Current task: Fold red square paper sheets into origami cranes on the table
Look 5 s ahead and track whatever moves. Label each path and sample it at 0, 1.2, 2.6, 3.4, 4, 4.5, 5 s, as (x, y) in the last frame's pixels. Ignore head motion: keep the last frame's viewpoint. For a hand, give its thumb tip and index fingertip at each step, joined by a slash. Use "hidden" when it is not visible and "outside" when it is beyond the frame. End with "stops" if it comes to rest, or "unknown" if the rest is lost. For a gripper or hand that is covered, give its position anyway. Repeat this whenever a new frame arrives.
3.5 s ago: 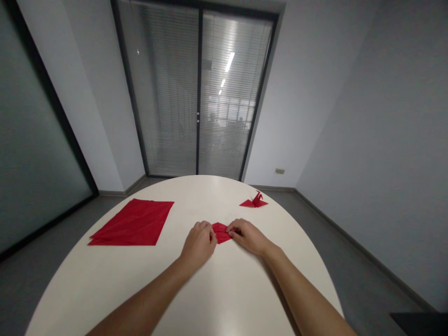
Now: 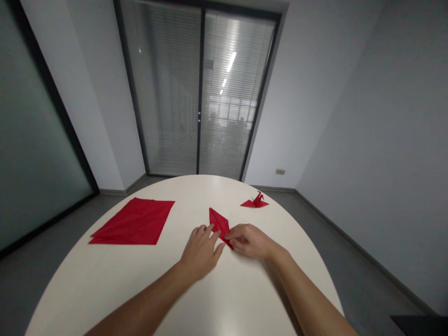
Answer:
partly folded red origami paper: (221, 227) (226, 234) (227, 238) (228, 236) (229, 232) stops
left hand: (222, 242)/(221, 233) (225, 248)/(230, 240) (223, 254)/(227, 248) stops

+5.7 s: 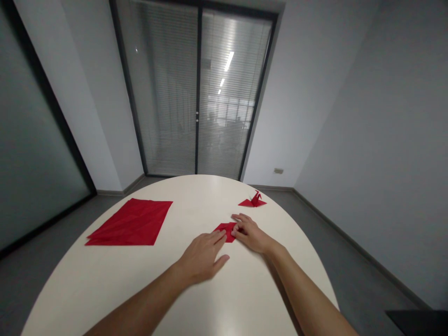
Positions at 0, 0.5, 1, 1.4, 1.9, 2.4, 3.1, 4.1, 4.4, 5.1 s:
partly folded red origami paper: (227, 232) (227, 231) (224, 230) (222, 231) stops
left hand: (227, 257)/(229, 238) (227, 259)/(227, 238) (226, 258)/(228, 240) (224, 254)/(223, 234) (224, 257)/(224, 234) (226, 257)/(226, 234) (224, 259)/(217, 234) (207, 245)/(209, 229) (215, 249)/(214, 232) (218, 246)/(220, 230)
right hand: (232, 232)/(235, 237) (235, 230)/(237, 233) (224, 246)/(218, 224) (224, 244)/(224, 225) (224, 244)/(222, 226) (224, 246)/(223, 226) (220, 243)/(220, 226) (218, 243)/(217, 226) (219, 241)/(217, 226) (224, 239)/(218, 224)

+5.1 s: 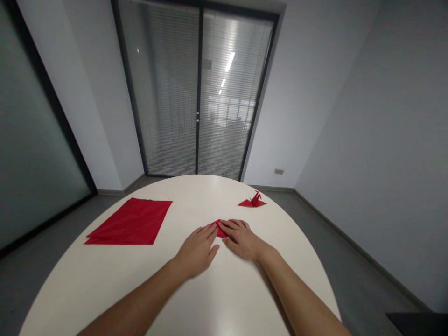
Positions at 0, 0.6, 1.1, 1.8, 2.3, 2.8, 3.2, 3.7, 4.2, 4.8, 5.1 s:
partly folded red origami paper: (220, 229) (220, 231) (221, 232) (219, 234) (221, 233) (221, 233) (221, 233) (221, 232) (219, 232) (220, 236) (219, 238)
left hand: (217, 246)/(220, 230) (214, 242)/(220, 232) (214, 242)/(220, 232) (210, 236)/(218, 235) (208, 237)/(219, 228) (220, 255)/(222, 233) (219, 261)/(221, 233) (218, 250)/(222, 233) (213, 238)/(221, 231) (216, 229)/(213, 241) (210, 230)/(209, 241)
right hand: (224, 239)/(217, 224) (229, 235)/(220, 231) (230, 230)/(225, 232) (231, 241)/(225, 239) (235, 237)/(229, 241) (234, 237)/(231, 241) (234, 239)/(229, 235) (233, 240)/(227, 234) (232, 229)/(227, 229) (229, 226)/(229, 220) (227, 229)/(228, 224)

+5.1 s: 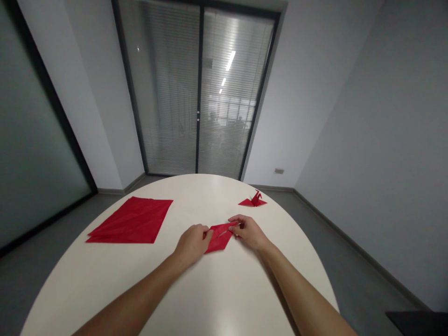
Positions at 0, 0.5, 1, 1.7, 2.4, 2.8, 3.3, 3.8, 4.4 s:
partly folded red origami paper: (219, 237) (214, 240) (218, 230) (219, 227) (220, 226) (219, 226) stops
left hand: (211, 229)/(209, 240) (210, 227)/(207, 235) (211, 237)/(216, 238) (208, 231)/(209, 235) (203, 231)/(203, 236) (204, 230)/(204, 236) (207, 234)/(216, 235) (219, 244)/(219, 238) (221, 247)/(220, 233)
right hand: (228, 228)/(228, 223) (217, 244)/(210, 227) (224, 233)/(217, 222) (225, 232)/(221, 235) (230, 233)/(220, 234) (226, 231)/(220, 229) (226, 228)/(221, 228) (231, 228)/(224, 227) (224, 236)/(218, 233)

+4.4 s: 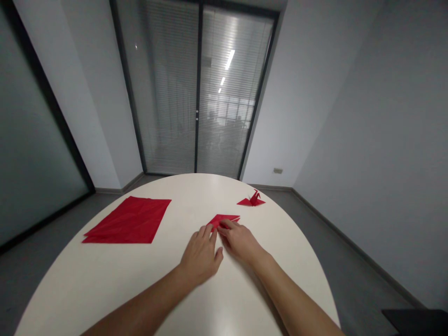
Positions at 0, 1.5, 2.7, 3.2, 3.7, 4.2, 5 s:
partly folded red origami paper: (220, 222) (220, 221) (219, 226) (214, 230) stops
left hand: (220, 247)/(219, 232) (222, 244)/(221, 236) (205, 233)/(215, 231) (211, 237)/(216, 238) (211, 234)/(213, 237) (211, 230)/(214, 232) (206, 228)/(211, 231)
right hand: (223, 236)/(217, 232) (223, 242)/(222, 229) (225, 235)/(222, 227) (221, 239)/(215, 231) (223, 244)/(221, 245) (224, 242)/(217, 238) (225, 242)/(216, 243)

